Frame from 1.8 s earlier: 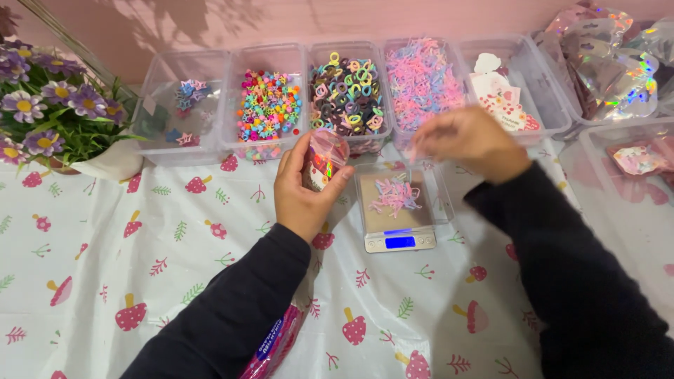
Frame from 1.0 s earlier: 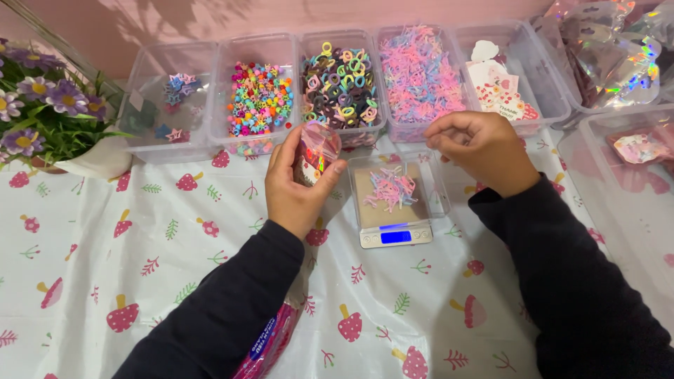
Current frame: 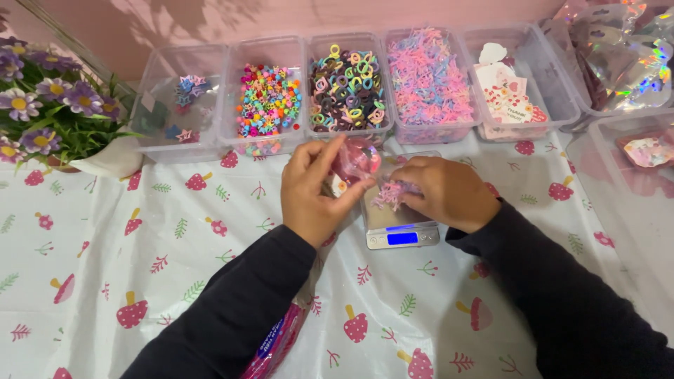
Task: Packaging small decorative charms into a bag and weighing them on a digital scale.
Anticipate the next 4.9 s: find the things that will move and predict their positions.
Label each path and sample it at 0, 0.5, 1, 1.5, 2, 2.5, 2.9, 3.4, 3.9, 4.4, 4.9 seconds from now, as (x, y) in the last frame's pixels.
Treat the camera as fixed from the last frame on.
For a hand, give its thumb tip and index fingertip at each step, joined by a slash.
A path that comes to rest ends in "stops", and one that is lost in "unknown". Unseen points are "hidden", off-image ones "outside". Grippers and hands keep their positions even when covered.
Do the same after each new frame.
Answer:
small holographic zip pouch: (353, 167) (367, 173) (378, 188) (380, 183) (380, 182) (378, 179) (369, 171) (382, 183) (385, 182) (377, 173) (366, 168)
bunch of pastel mini rubber bands: (394, 194) (403, 191) (396, 194) (402, 190) (408, 194) (414, 194) (403, 195) (413, 188) (410, 190) (412, 196) (400, 197)
left hand: (371, 183)/(341, 136) (384, 196)/(358, 143) (397, 209)/(379, 155) (398, 206)/(368, 145) (400, 204)/(374, 155) (394, 195)/(370, 147) (386, 190)/(355, 141) (394, 204)/(376, 153) (398, 208)/(376, 150) (392, 195)/(358, 138) (390, 195)/(350, 138)
right hand: (403, 199)/(393, 177) (414, 173)/(405, 163) (399, 188)/(389, 169) (412, 175)/(392, 160) (412, 194)/(413, 178) (423, 157)/(419, 154) (398, 195)/(401, 185) (417, 169)/(412, 160) (413, 172)/(405, 165) (418, 152)/(411, 144) (394, 198)/(396, 188)

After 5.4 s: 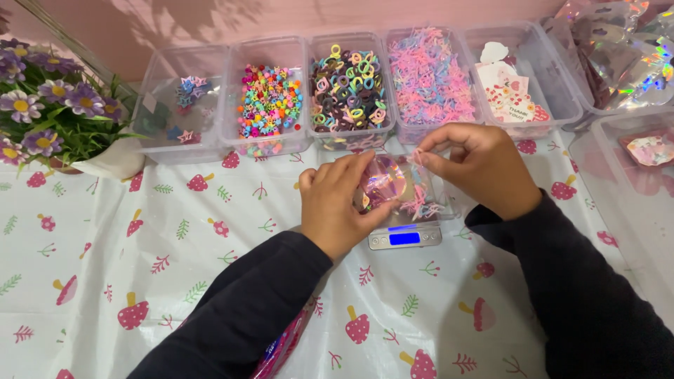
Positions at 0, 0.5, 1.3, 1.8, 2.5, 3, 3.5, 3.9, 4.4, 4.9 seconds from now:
small holographic zip pouch: (380, 183) (383, 184) (384, 184) (387, 183) (386, 188) (385, 193) (385, 202) (371, 170) (363, 164) (378, 176)
bunch of pastel mini rubber bands: (418, 194) (410, 197) (411, 193) (402, 187) (400, 196) (404, 199) (408, 201) (412, 203) (394, 195) (416, 196)
left hand: (393, 207)/(373, 152) (396, 209)/(377, 152) (398, 206)/(376, 156) (403, 206)/(376, 155) (406, 209)/(379, 160) (406, 207)/(381, 165) (410, 212)/(393, 182) (389, 189)/(355, 143) (385, 181)/(345, 137) (393, 196)/(368, 150)
right hand: (424, 165)/(420, 153) (403, 173)/(395, 166) (420, 180)/(420, 167) (419, 205)/(401, 162) (414, 194)/(405, 177) (409, 212)/(377, 159) (410, 241)/(369, 158) (421, 169)/(407, 141) (381, 208)/(389, 191) (416, 166)/(413, 157)

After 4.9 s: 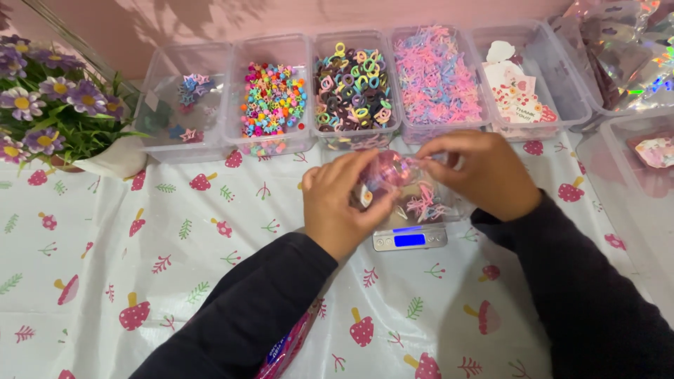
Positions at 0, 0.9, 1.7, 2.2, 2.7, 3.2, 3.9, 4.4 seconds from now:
small holographic zip pouch: (384, 177) (390, 185) (389, 187) (393, 191) (375, 172) (375, 172) (377, 175) (388, 184)
bunch of pastel mini rubber bands: (422, 198) (408, 192) (406, 195) (415, 203) (421, 208) (423, 198) (422, 196) (432, 188)
left hand: (399, 197)/(375, 151) (405, 208)/(385, 153) (411, 207)/(385, 155) (411, 211)/(385, 157) (397, 193)/(360, 140) (400, 195)/(363, 142) (402, 199)/(366, 144) (406, 206)/(385, 156)
right hand: (423, 167)/(420, 158) (421, 189)/(393, 156) (422, 195)/(390, 144) (417, 212)/(392, 142) (418, 182)/(402, 171) (425, 189)/(424, 174) (419, 185)/(422, 180) (435, 159)/(432, 150)

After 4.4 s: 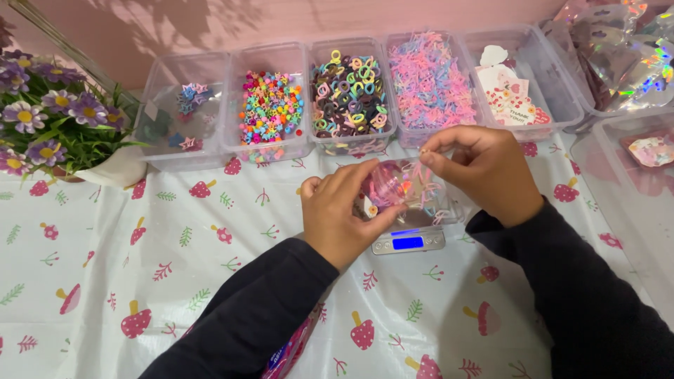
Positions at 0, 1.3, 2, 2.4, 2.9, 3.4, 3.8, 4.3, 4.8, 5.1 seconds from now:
small holographic zip pouch: (383, 188) (388, 204) (390, 197) (372, 179) (372, 180) (374, 178) (381, 187) (385, 194) (378, 186) (378, 186)
bunch of pastel mini rubber bands: (427, 192) hidden hidden (421, 204) (411, 199) (404, 204) (429, 196) (411, 193) (427, 200) (424, 205)
left hand: (402, 210)/(379, 161) (409, 220)/(387, 172) (412, 221)/(386, 169) (393, 197)/(359, 148) (395, 198)/(360, 148) (396, 200)/(360, 150) (400, 208)/(372, 156) (406, 214)/(381, 160) (400, 206)/(368, 155) (400, 206)/(369, 155)
right hand: (429, 163)/(426, 154) (409, 236)/(373, 158) (429, 223)/(397, 151) (423, 194)/(409, 162) (404, 212)/(410, 194) (407, 201)/(409, 196) (428, 175)/(422, 164) (413, 179)/(402, 165) (436, 217)/(416, 186) (425, 204)/(422, 201)

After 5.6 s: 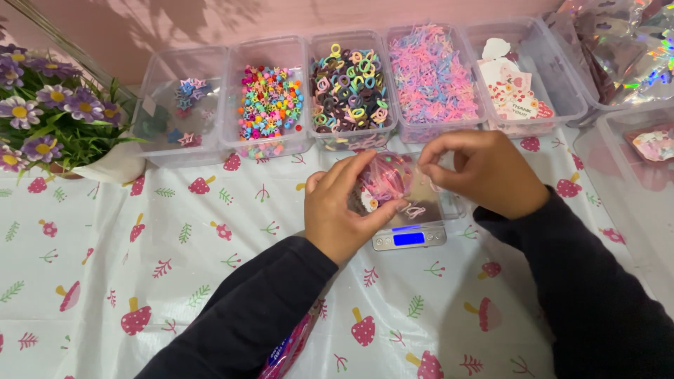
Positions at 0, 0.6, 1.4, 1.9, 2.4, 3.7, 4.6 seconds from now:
bunch of pastel mini rubber bands: (429, 184) (429, 181) (381, 177) (387, 183) (389, 188) (387, 181) (390, 187)
right hand: (429, 175)/(423, 165) (432, 168)/(419, 155) (400, 204)/(405, 194) (425, 175)/(417, 164) (416, 182)/(399, 174) (449, 187)/(422, 182) (429, 185)/(428, 179)

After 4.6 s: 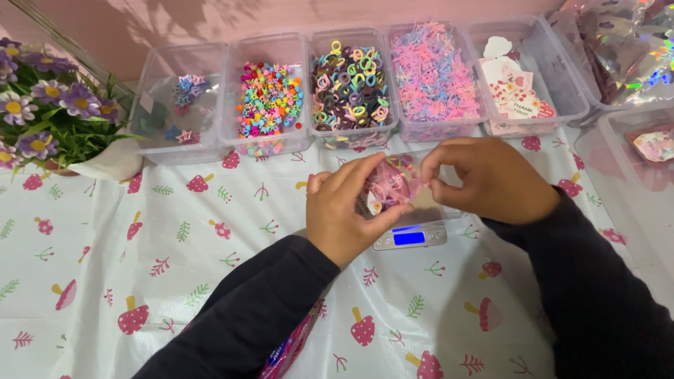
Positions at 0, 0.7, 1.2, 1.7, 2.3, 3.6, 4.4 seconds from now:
small holographic zip pouch: (390, 186) (393, 189) (395, 203) (397, 207) (391, 192) (391, 196) (379, 192)
left hand: (408, 208)/(383, 153) (415, 211)/(387, 161) (415, 214)/(401, 184) (418, 220)/(400, 175) (414, 215)/(385, 160) (387, 192)/(382, 187) (372, 186)/(369, 174)
right hand: (430, 184)/(428, 178) (435, 186)/(404, 162) (415, 247)/(379, 158) (404, 239)/(391, 138) (420, 214)/(400, 136) (394, 193)/(394, 186) (382, 188)/(383, 178)

